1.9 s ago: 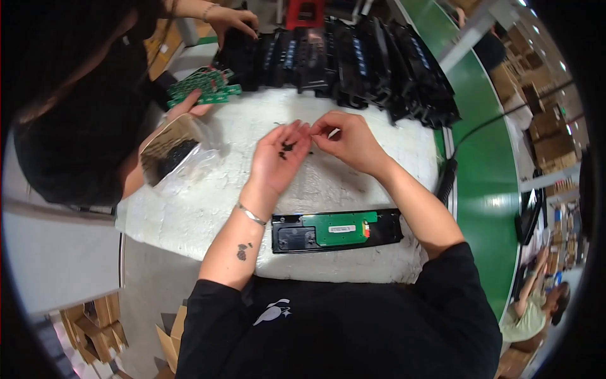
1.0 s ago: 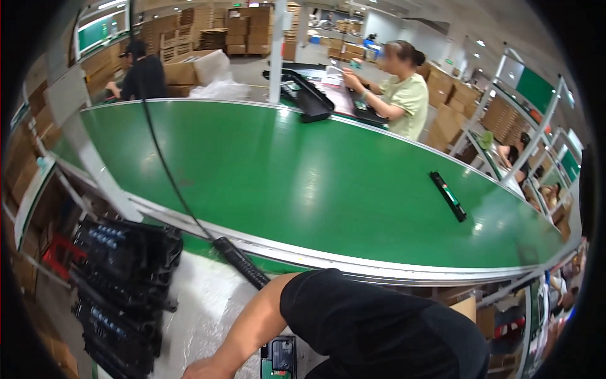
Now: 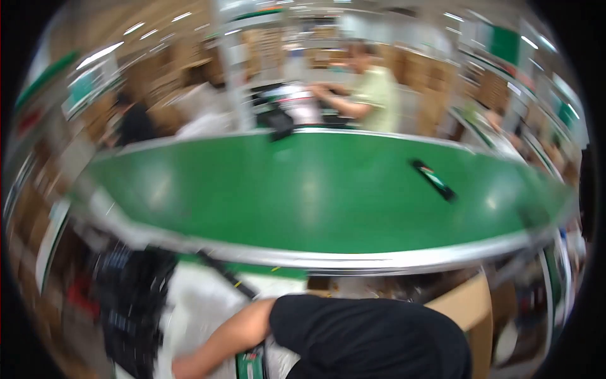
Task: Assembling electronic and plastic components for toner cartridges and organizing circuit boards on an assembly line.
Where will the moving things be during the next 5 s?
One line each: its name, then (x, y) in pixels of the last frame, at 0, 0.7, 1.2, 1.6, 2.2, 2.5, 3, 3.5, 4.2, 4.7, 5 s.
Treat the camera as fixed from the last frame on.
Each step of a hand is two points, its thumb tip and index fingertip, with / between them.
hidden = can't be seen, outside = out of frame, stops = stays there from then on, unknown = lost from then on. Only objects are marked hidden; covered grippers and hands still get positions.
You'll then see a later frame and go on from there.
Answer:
black corded electric screwdriver: (227, 275) (227, 275) (227, 275) (227, 275) (227, 275) (227, 275) (227, 275) (232, 273) (183, 310) (218, 356) (238, 362)
left hand: outside (185, 376)/(189, 371) outside/(208, 368) (211, 377)/(212, 367) outside/(201, 377) outside outside outside outside outside/(231, 378) (231, 378)/(237, 373)
right hand: (186, 376)/(185, 373) (105, 289)/(112, 291) outside outside outside outside (201, 291)/(189, 277) (221, 280)/(226, 256) (192, 312)/(156, 286) (241, 369)/(200, 343) (261, 374)/(220, 353)

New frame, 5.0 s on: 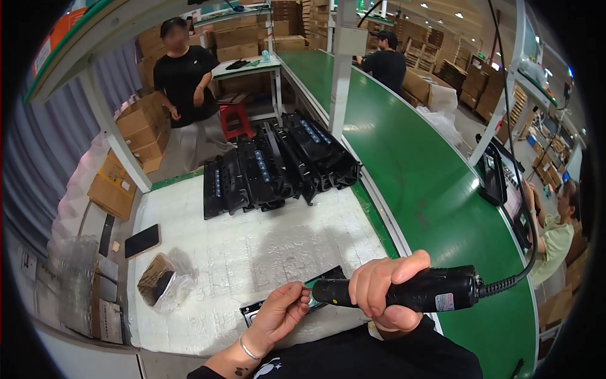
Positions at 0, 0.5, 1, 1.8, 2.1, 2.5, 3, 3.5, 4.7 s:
black plastic panel with green circuit board: (305, 289) (305, 289) (305, 289) (294, 299) stops
black corded electric screwdriver: (396, 290) (388, 288) (385, 276) (335, 261) (328, 258) (331, 258) (349, 282) (351, 284) (318, 278)
handful of small black screws: (282, 297) (297, 305) hidden hidden hidden hidden hidden hidden (304, 321)
left hand: (293, 285)/(302, 287) (292, 284)/(310, 288) (264, 287)/(275, 278) (307, 302)/(301, 293) (306, 303)/(302, 294) (303, 298)/(297, 292) (294, 291)/(308, 285) (297, 292)/(302, 287) (295, 305)/(314, 301)
right hand: (388, 313)/(402, 272) (390, 302)/(403, 252) (415, 276)/(401, 239) (341, 256)/(330, 235) (331, 255)/(323, 241) (341, 248)/(324, 225) (373, 281)/(378, 251) (379, 283)/(386, 253) (330, 274)/(317, 246)

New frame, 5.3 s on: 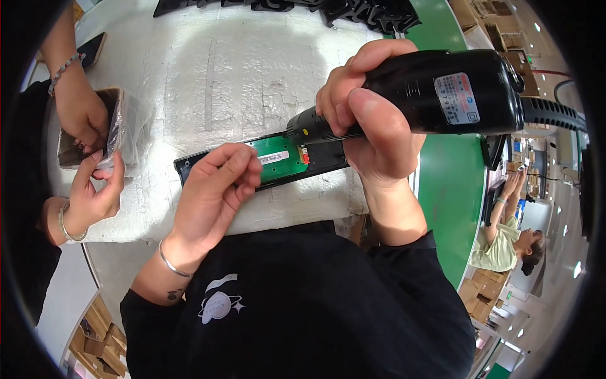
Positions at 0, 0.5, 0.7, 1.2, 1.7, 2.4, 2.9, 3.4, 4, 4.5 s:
black corded electric screwdriver: (407, 99) (390, 85) (433, 174) (393, 237) (330, 114) (297, 85) (348, 260) (248, 117) (228, 177) (366, 299)
handful of small black screws: hidden hidden hidden (263, 207) (245, 232) hidden hidden (242, 229) hidden hidden
left hand: (236, 150)/(252, 154) (238, 148)/(252, 142) (245, 154)/(261, 149) (247, 170)/(288, 169) (240, 201)/(259, 210) (238, 191)/(249, 183) (223, 188)/(246, 180) (233, 200)/(262, 192) (222, 193)/(235, 181) (232, 185)/(246, 188)
right hand: (346, 96)/(355, 62) (315, 91)/(325, 60) (505, 228)/(533, 137) (438, 252)/(469, 148) (300, 112)/(270, 60) (256, 100)/(239, 62) (404, 363)/(487, 290) (202, 130)/(185, 76) (202, 167)/(179, 59) outside/(462, 323)

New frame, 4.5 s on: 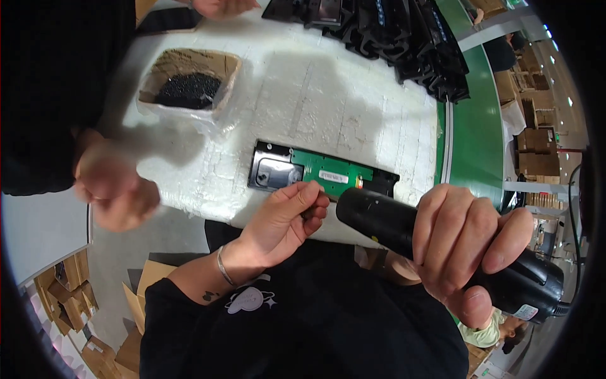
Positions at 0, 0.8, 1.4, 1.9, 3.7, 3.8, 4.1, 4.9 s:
black corded electric screwdriver: (450, 244) (434, 181) (416, 137) (445, 233) (445, 255) (443, 255) (449, 185) (445, 163)
handful of small black screws: hidden (323, 233) (308, 217) hidden hidden hidden (329, 229) hidden
left hand: (306, 183)/(316, 190) (322, 199)/(348, 211) (328, 215)/(335, 214) (313, 186)/(326, 189) (335, 196)/(347, 204) (337, 197)/(352, 205) (336, 203)/(356, 210) (335, 208)/(344, 205)
right hand: (463, 305)/(500, 257) (442, 180)/(441, 133) (379, 133)/(377, 101) (482, 288)/(511, 242) (465, 313)/(498, 280) (465, 310)/(499, 277) (451, 187)/(454, 143) (422, 154)/(425, 131)

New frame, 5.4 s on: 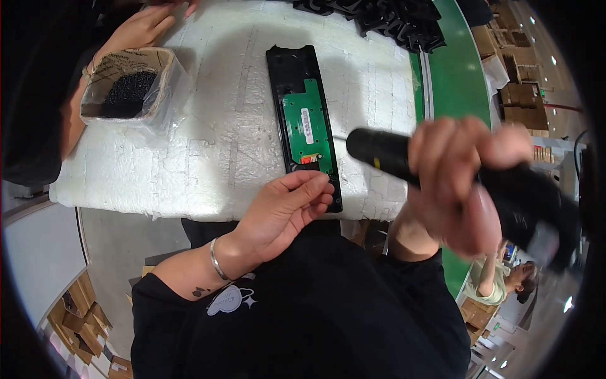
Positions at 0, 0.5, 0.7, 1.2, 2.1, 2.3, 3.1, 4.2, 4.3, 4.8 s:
black plastic panel with green circuit board: (304, 128) (273, 143) stops
black corded electric screwdriver: (464, 185) (454, 120) (483, 188) (459, 218) (426, 170) (424, 166) (421, 154) (440, 177) (454, 217) (386, 156)
handful of small black screws: hidden hidden hidden hidden (288, 211) (285, 208) (272, 194) hidden hidden hidden
left hand: (315, 177)/(327, 178) (362, 162)/(367, 162) (342, 155)/(349, 154) (318, 165)/(335, 169) (298, 187)/(320, 192) (297, 188)/(318, 191) (297, 188)/(308, 191) (285, 177)/(295, 172) (286, 175)/(298, 172) (293, 186)/(317, 178)
right hand: (476, 196)/(495, 128) (469, 115)/(464, 72) (528, 221)/(542, 179) (490, 258)/(515, 215) (391, 179)/(408, 123) (409, 178)/(418, 117) (381, 161)/(392, 113) (466, 227)/(498, 167) (486, 296)/(529, 241) (387, 196)/(397, 93)

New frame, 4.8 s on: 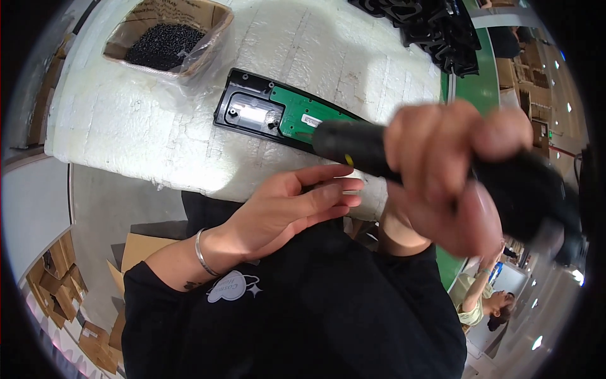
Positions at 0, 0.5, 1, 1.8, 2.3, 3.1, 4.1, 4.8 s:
black plastic panel with green circuit board: (301, 118) (301, 118) (301, 118) (301, 118) (301, 123) (455, 243) hidden hidden
black corded electric screwdriver: (445, 171) (436, 134) (438, 125) (399, 90) (415, 101) stops
small cardboard box of black screws: (168, 39) (168, 39) (168, 39) (168, 39) (179, 35) (101, 12) (94, 24) (94, 24)
handful of small black screws: hidden (315, 188) (323, 165) hidden hidden hidden hidden hidden
left hand: (331, 177)/(349, 173) (327, 160)/(353, 167) (335, 144)/(355, 143) (172, 33)/(171, 39) (180, 49)/(190, 5) unknown
right hand: (472, 211)/(497, 133) (401, 126)/(406, 61) (363, 111)/(379, 61) (397, 89)/(408, 76) (344, 169)/(365, 120) (442, 242)/(450, 255) unknown

